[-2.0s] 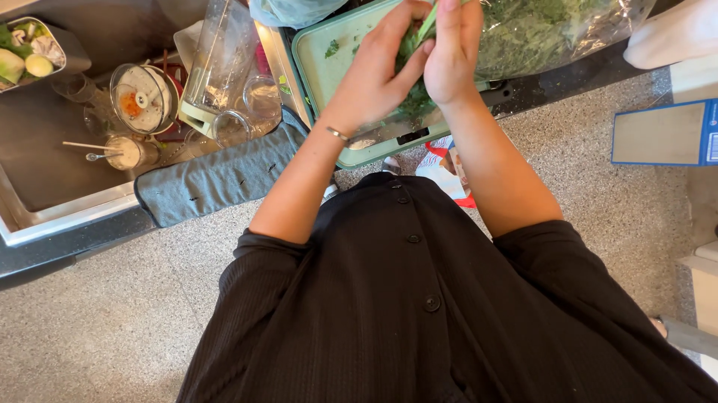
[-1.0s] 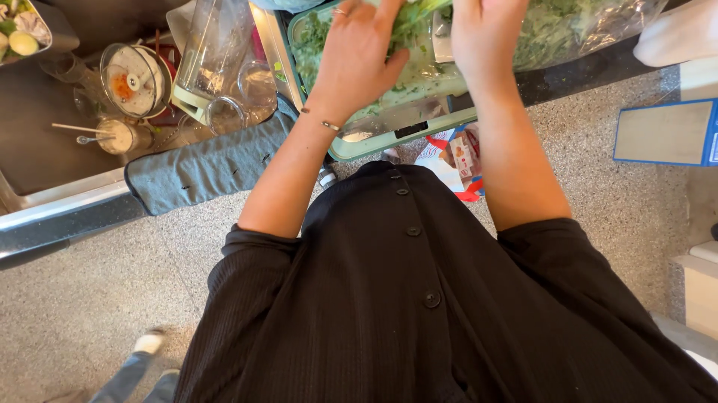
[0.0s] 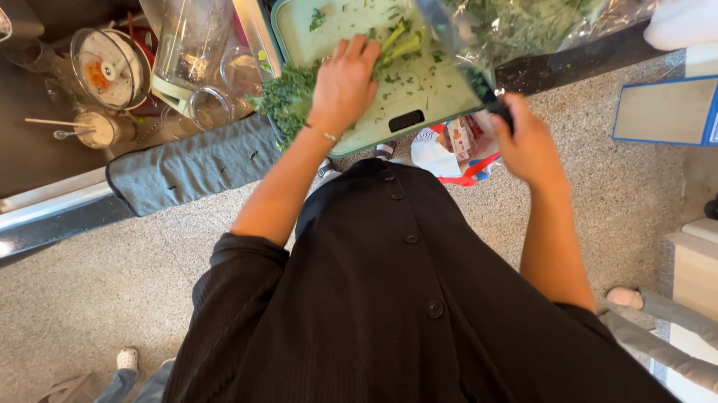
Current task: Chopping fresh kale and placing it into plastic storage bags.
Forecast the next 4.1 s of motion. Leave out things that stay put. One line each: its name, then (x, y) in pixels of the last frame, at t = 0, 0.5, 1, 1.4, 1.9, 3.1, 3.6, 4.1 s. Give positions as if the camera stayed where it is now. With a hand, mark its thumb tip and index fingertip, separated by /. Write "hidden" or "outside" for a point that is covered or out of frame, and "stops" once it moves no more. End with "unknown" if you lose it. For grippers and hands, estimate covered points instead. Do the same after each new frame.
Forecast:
bunch of fresh kale: (328, 81) (327, 72) (321, 69) (312, 75) (322, 66) (326, 64) (360, 41) (367, 35)
black-handled kitchen knife: (461, 56) (409, 62) (394, 56) (394, 50) (373, 49) (359, 36) outside (379, 10)
left hand: (368, 77)/(373, 53) (364, 63)/(364, 27) (367, 57)/(361, 55) (351, 94)/(360, 49) (345, 93)/(339, 52) (344, 94)/(345, 54) (366, 77)/(365, 34) (363, 81)/(343, 22)
right hand: (492, 119)/(499, 102) (436, 122)/(443, 106) (417, 119)/(430, 109) (418, 107)/(429, 93) (402, 114)/(413, 103) (400, 108)/(409, 100) (424, 93)/(436, 83) (401, 105)/(412, 95)

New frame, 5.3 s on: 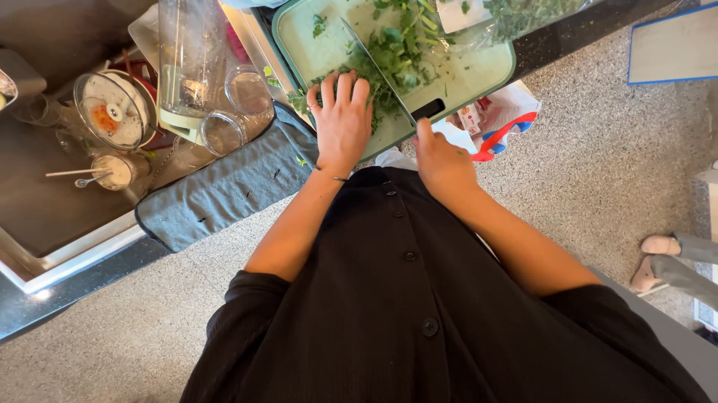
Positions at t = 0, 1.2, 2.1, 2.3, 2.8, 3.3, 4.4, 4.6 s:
bunch of fresh kale: (376, 69) (388, 62) (384, 58) (383, 65) (392, 59) (390, 60) (385, 60) (393, 56)
black-handled kitchen knife: (388, 85) (384, 73) (373, 76) (382, 71) (395, 74) (376, 82) (365, 82) (386, 78)
left hand: (369, 101)/(362, 84) (369, 116)/(363, 84) (353, 112)/(361, 91) (370, 120)/(360, 87) (363, 111)/(360, 74) (363, 112)/(345, 82) (366, 112)/(346, 93) (359, 120)/(350, 100)
right hand: (414, 142)/(424, 131) (411, 130)/(420, 120) (398, 125)/(406, 114) (409, 110)/(417, 98) (414, 115)/(425, 101) (407, 131)/(416, 123) (406, 116)/(412, 104) (428, 104)/(437, 93)

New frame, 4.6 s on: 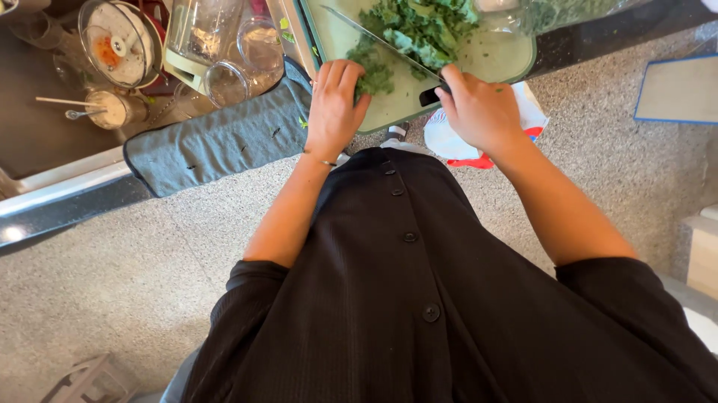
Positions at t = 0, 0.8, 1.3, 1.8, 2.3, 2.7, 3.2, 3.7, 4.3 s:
bunch of fresh kale: (409, 34) (415, 37) (435, 25) (429, 15) (426, 6) (402, 16) (409, 25) (403, 24) outside
black-handled kitchen knife: (398, 53) (392, 83) (394, 82) stops
left hand: (366, 96)/(360, 73) (358, 91)/(348, 63) (429, 72)/(416, 1) (399, 43)/outside (405, 21)/outside (404, 31)/outside (434, 22)/outside outside outside
right hand: (438, 90)/(449, 80) (444, 107)/(455, 86) (445, 110)/(453, 89) (449, 109)/(474, 78) (419, 70)/(474, 17) (384, 61)/outside (407, 58)/outside (413, 58)/outside (410, 3)/outside

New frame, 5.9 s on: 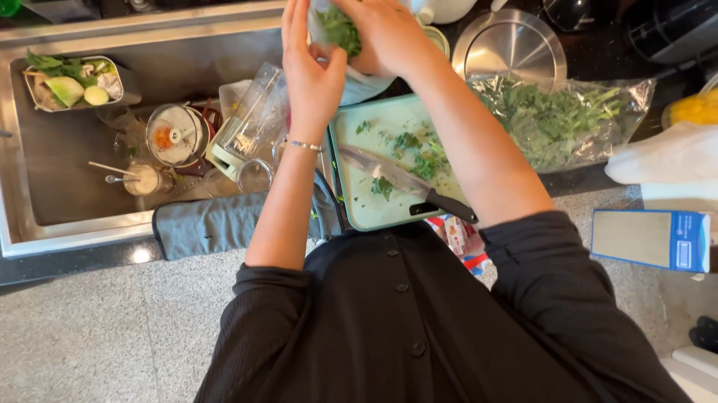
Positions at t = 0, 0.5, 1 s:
left hand: (333, 48)/outside (329, 21)/(331, 17) unknown

